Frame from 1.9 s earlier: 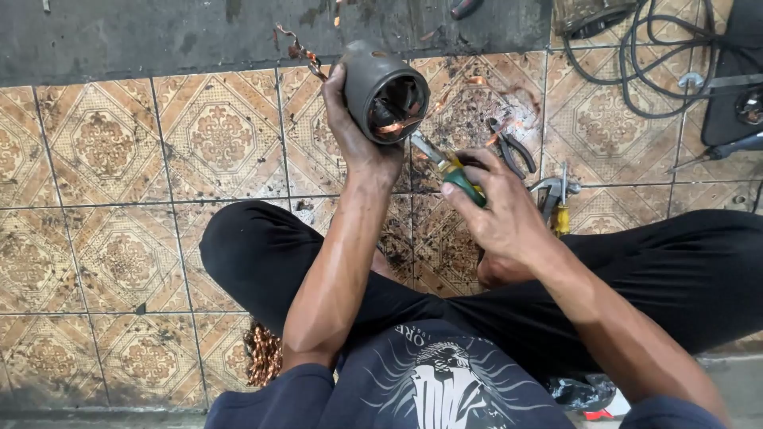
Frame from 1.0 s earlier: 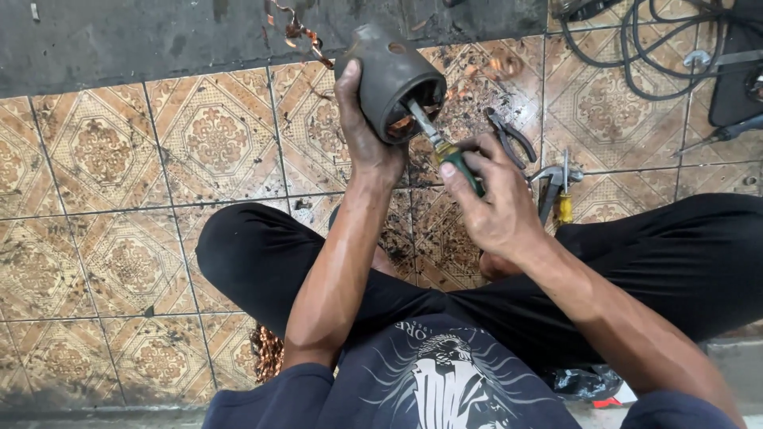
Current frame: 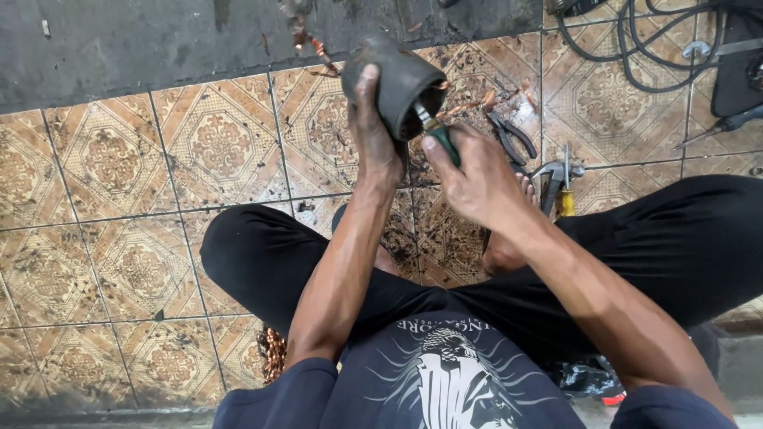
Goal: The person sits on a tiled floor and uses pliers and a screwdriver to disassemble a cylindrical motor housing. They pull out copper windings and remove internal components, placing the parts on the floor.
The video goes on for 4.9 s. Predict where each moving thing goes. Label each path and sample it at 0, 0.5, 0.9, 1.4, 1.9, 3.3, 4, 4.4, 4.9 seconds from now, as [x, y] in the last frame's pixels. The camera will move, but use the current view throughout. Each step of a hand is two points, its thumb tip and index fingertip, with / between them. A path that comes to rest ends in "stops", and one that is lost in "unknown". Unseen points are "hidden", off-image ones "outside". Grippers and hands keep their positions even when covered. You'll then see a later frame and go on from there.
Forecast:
gray cylindrical motor housing with copper windings: [398, 86] [401, 100] [374, 93] [397, 95] [399, 102] [407, 91] [411, 102] [404, 100] [400, 91]
green and yellow handled pliers: [435, 130] [436, 147] [428, 158] [431, 159] [430, 159] [439, 135] [440, 144] [443, 147] [434, 148]
left hand: [371, 76]/[375, 60] [363, 85]/[380, 70] [331, 80]/[367, 65] [361, 79]/[398, 55] [384, 78]/[389, 74] [384, 65]/[399, 71] [384, 68]/[398, 80] [368, 71]/[397, 63] [360, 70]/[379, 56]
right hand: [426, 141]/[433, 162] [433, 164]/[445, 189] [431, 177]/[430, 183] [424, 182]/[439, 195] [423, 179]/[437, 148] [432, 137]/[445, 163] [423, 167]/[454, 157] [443, 153]/[449, 173] [439, 132]/[440, 171]

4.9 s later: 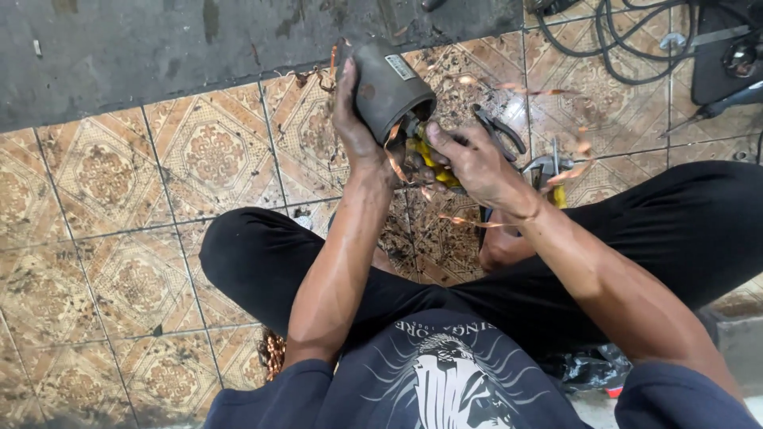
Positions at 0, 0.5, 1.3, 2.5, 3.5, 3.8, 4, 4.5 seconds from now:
gray cylindrical motor housing with copper windings: [389, 91] [387, 82] [346, 81] [429, 119] [448, 142] [445, 159] [451, 175] [445, 172]
green and yellow handled pliers: [424, 143] [423, 127] [419, 134] [488, 94] [499, 107] [470, 122] [461, 127] [454, 122]
left hand: [350, 70]/[367, 58] [347, 58]/[365, 48] [296, 62]/[324, 57] [473, 132]/[396, 90] [436, 73]/[444, 106] [468, 110]/[463, 114] [461, 137]/[457, 141] [451, 134]/[446, 144]
right hand: [429, 127]/[432, 166] [422, 134]/[432, 162] [412, 153]/[419, 143] [439, 130]/[465, 138] [462, 167]/[490, 144] [452, 183]/[463, 154] [450, 188]/[460, 161] [446, 183]/[453, 157]

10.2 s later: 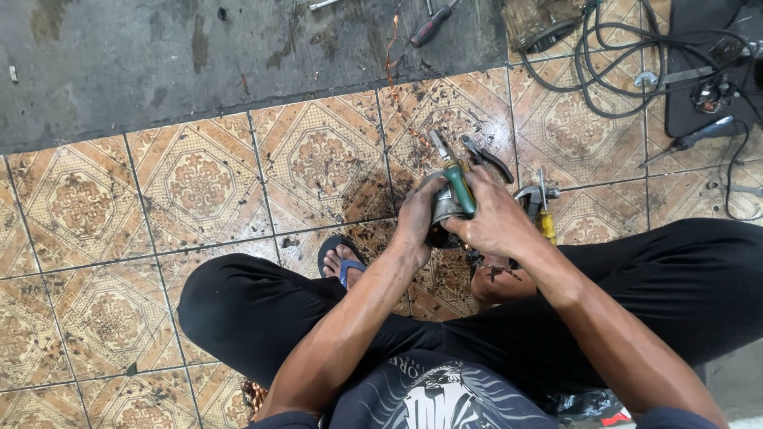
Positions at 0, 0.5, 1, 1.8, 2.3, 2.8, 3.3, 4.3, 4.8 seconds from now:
gray cylindrical motor housing with copper windings: [445, 214] [445, 215] [445, 215] [384, 151] [384, 145] [401, 149] [392, 150] [416, 153] [393, 142]
green and yellow handled pliers: [452, 169] [452, 169] [453, 169] [588, 153] [432, 240] [435, 204] [432, 228] [436, 192] [417, 198]
left hand: [452, 173]/[441, 184] [453, 172]/[441, 184] [456, 178]/[441, 186] [357, 129]/[364, 130] [353, 126]/[365, 130] [391, 129]/[397, 135] [374, 128]/[379, 119] [406, 135]/[402, 127] [374, 121]/[376, 119]
right hand: [452, 226]/[456, 202] [451, 226]/[456, 201] [451, 225]/[454, 199] [639, 184]/[634, 192] [463, 235]/[428, 245] [464, 195]/[466, 221] [454, 229]/[464, 259] [448, 190]/[423, 211] [416, 222]/[412, 231]

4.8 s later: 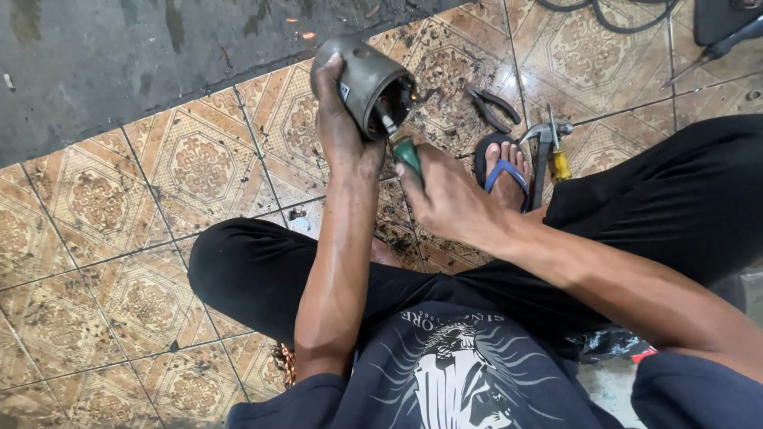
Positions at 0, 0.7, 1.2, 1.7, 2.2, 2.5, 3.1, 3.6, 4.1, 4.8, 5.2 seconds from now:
gray cylindrical motor housing with copper windings: [367, 87] [372, 91] [346, 82] [346, 85] [365, 85] [343, 98] [359, 103] [362, 104] [365, 93] [371, 93] [321, 101]
green and yellow handled pliers: [401, 144] [409, 144] [393, 148] [394, 146] [394, 145] [410, 171] [429, 151] [417, 161] [405, 160] [422, 182] [418, 231]
left hand: [338, 63]/[349, 65] [349, 72]/[354, 66] [320, 65]/[329, 57] [310, 65]/[335, 70] [327, 68]/[359, 82] [300, 75]/[329, 71] [319, 76]/[345, 75] [323, 80]/[344, 82] [326, 76]/[351, 69] [353, 74]/[363, 63] [278, 84]/[301, 63]
right hand: [402, 170]/[400, 181] [420, 140]/[403, 156] [399, 168]/[393, 174] [400, 168]/[403, 188] [414, 140]/[419, 176] [415, 179]/[415, 170] [432, 180]/[442, 168] [410, 185]/[421, 178] [411, 154]/[415, 184] [418, 193]/[417, 225] [439, 233]/[446, 250]

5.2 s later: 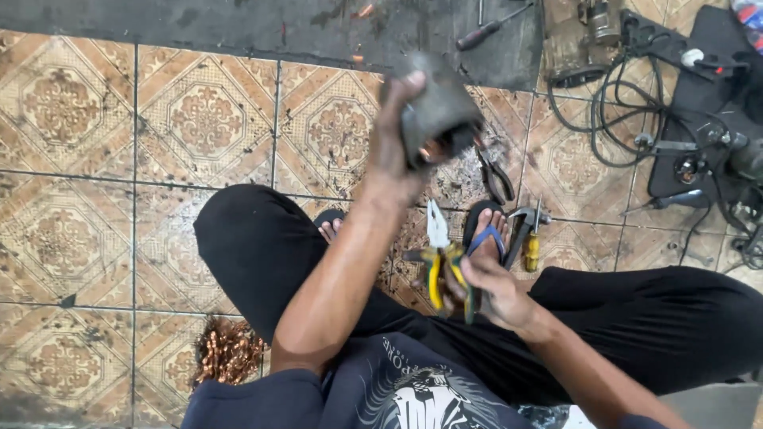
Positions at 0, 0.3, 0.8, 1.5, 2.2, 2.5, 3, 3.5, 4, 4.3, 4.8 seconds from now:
gray cylindrical motor housing with copper windings: [434, 110] [425, 123] [482, 154] [468, 155] [488, 161] [487, 155] [476, 151] [422, 125] [437, 131] [435, 125] [424, 104]
green and yellow handled pliers: [442, 256] [526, 228] [526, 137] [498, 134] [546, 145] [556, 162] [532, 99] [510, 157] [477, 157] [487, 157] [487, 150]
left hand: [427, 80]/[418, 72] [450, 117]/[383, 47] [508, 181]/[469, 80] [484, 189]/[473, 90] [500, 216]/[466, 103] [505, 191]/[476, 104] [500, 145]/[454, 105] [405, 90]/[411, 94] [423, 95]/[427, 102] [420, 91]/[424, 93] [434, 86]/[398, 84]
right hand: [462, 264]/[462, 281] [548, 257]/[526, 222] [526, 158]/[525, 156] [495, 168]/[497, 139] [532, 193]/[549, 157] [562, 191]/[558, 185] [546, 91]/[537, 132] [521, 185]/[513, 183] [471, 192]/[503, 177] [486, 187]/[506, 156] [486, 173]/[498, 175]

